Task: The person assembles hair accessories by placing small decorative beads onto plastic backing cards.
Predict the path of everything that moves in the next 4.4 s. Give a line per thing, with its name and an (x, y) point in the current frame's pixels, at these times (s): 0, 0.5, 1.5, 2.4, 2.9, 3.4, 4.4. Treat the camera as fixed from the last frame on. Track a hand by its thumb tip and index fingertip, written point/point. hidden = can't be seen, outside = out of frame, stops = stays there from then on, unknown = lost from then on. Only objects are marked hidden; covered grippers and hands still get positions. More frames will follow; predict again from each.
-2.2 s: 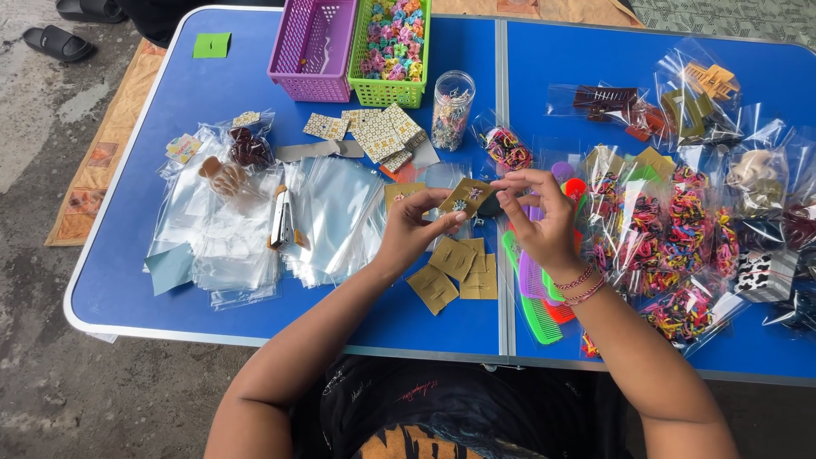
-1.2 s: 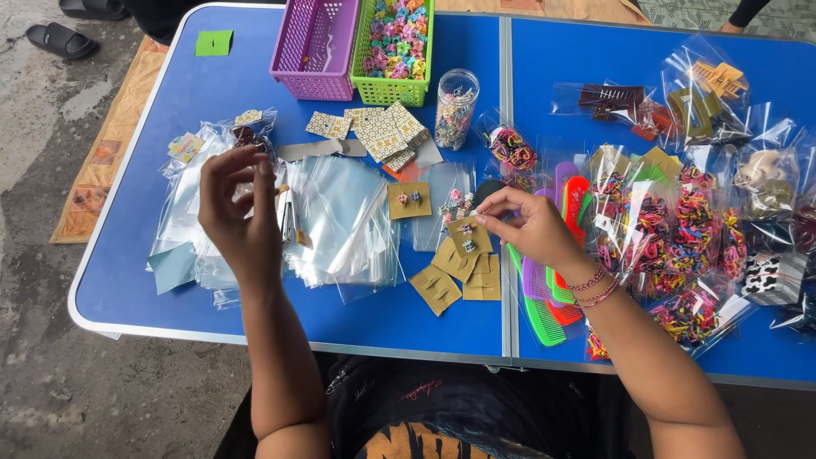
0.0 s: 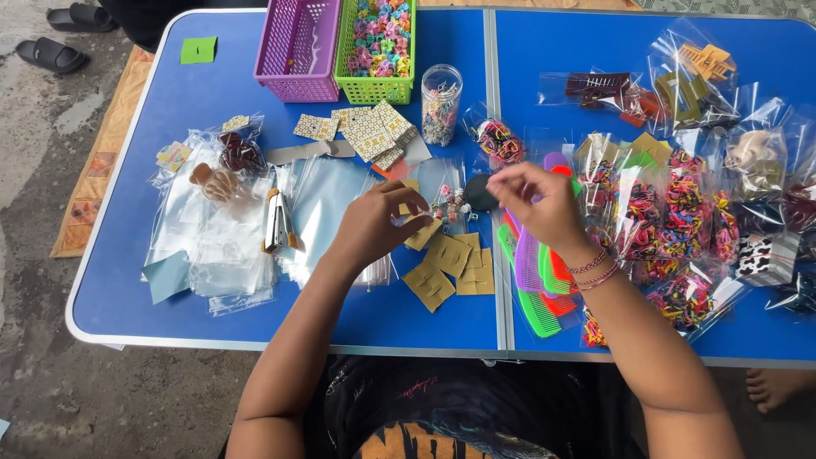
tan slotted backing card: (447, 254) (456, 250) (415, 185) (444, 201) (449, 204) stops
left hand: (424, 222)/(427, 211) (418, 190)/(413, 173) (407, 184)/(414, 170) (437, 206)/(448, 199) (451, 212)/(454, 192) (454, 223)/(452, 206) (449, 219)/(455, 202)
right hand: (489, 189)/(492, 185) (464, 255)/(459, 241) (453, 245)/(439, 254) (465, 212)/(464, 203) (469, 207)/(466, 203) stops

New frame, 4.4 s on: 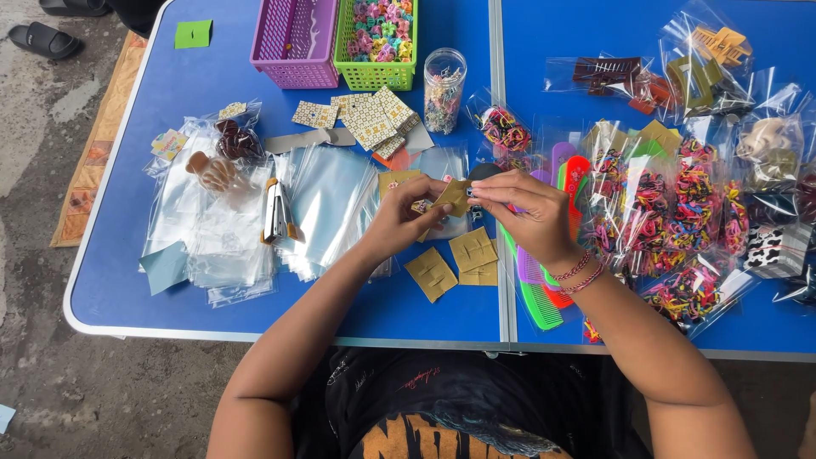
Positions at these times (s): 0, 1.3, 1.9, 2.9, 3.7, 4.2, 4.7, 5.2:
tan slotted backing card: (454, 196) (461, 199) (459, 196) (406, 150) (439, 174) (460, 188) stops
small blue decorative bead: (469, 193) (468, 196) (467, 194) (413, 146) (445, 170) (457, 175) (470, 180) (473, 184)
small blue decorative bead: hidden hidden hidden hidden (483, 181) (464, 194) (463, 197) (459, 200)
left hand: (450, 209)/(457, 192) (455, 216)/(456, 203) (455, 213)/(459, 194) (404, 162)/(398, 149) (435, 185)/(428, 176) (459, 212)/(456, 186) (453, 202)/(451, 181) (455, 208)/(454, 189)
right hand: (471, 196)/(469, 194) (470, 200)/(471, 205) (468, 200)/(471, 202) (468, 221)/(467, 216) (480, 191)/(480, 184) (470, 197)/(469, 194) (470, 202)/(466, 205) (465, 206)/(460, 205)

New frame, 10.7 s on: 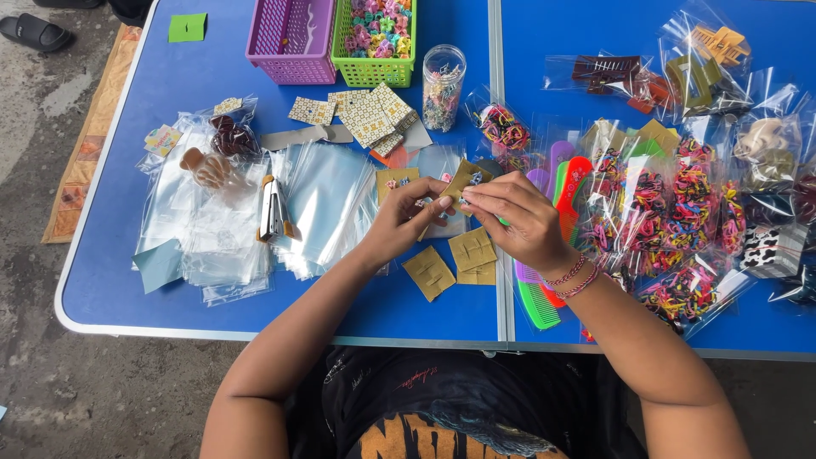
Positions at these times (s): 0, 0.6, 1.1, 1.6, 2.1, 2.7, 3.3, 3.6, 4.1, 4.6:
tan slotted backing card: (467, 184) (471, 183) (468, 179) (466, 179) (421, 163) (390, 151) (421, 143) stops
tan slotted backing card: (428, 273) (428, 273) (428, 273) (428, 273) (428, 273) (428, 273) (428, 273) (430, 273) (432, 267) (435, 205)
small blue decorative bead: (476, 179) (477, 181) (475, 175) (474, 175) (432, 158) (399, 150) hidden hidden hidden hidden
small blue decorative bead: (463, 200) (467, 200) (463, 197) (460, 192) (416, 164) (390, 155) hidden hidden hidden hidden
left hand: (453, 199)/(463, 191) (453, 208)/(460, 191) (452, 203)/(457, 187) (451, 194)/(453, 182) (407, 161)/(404, 147) (377, 156)/(377, 137) (428, 215)/(433, 203) (420, 286)/(444, 255) (428, 275)/(444, 246) (430, 197)/(431, 181)
right hand: (466, 202)/(464, 199) (470, 202)/(468, 197) (469, 200)/(464, 195) (466, 200)/(465, 193) (487, 182)/(484, 176) (482, 186)/(482, 181) (476, 190)/(474, 184) (453, 219)/(443, 211) (453, 225)/(454, 220) (465, 222)/(466, 216)

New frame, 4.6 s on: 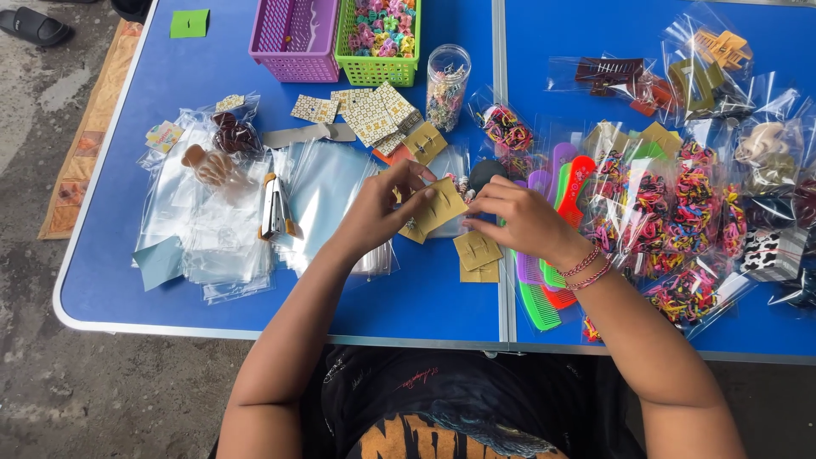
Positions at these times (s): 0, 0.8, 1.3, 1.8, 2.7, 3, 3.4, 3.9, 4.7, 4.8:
tan slotted backing card: (439, 204) (461, 202) (460, 204) (463, 205) (456, 196) stops
left hand: (434, 196)/(434, 181) (456, 209)/(455, 175) (455, 211)/(458, 184) (457, 210)/(466, 191) (452, 203)/(450, 169) (452, 200)/(452, 181) stops
right hand: (467, 222)/(469, 216) (471, 194)/(468, 195) (473, 199)/(463, 205) (469, 203)/(464, 204) (470, 199)/(468, 187) (473, 198)/(470, 185) (473, 199)/(471, 186) stops

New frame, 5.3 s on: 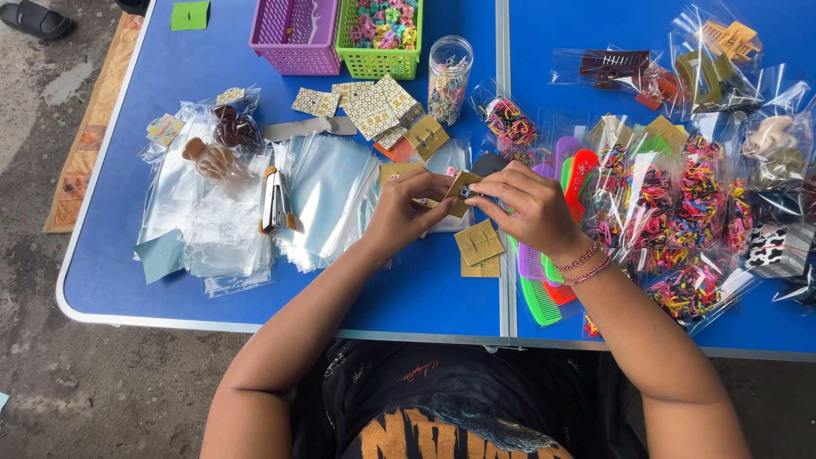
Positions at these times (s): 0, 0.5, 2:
tan slotted backing card: (460, 193) (439, 166) (469, 221)
small blue decorative bead: (465, 193) (439, 166) hidden
left hand: (459, 202)/(459, 183) (432, 171)/(425, 163) (461, 215)/(467, 198)

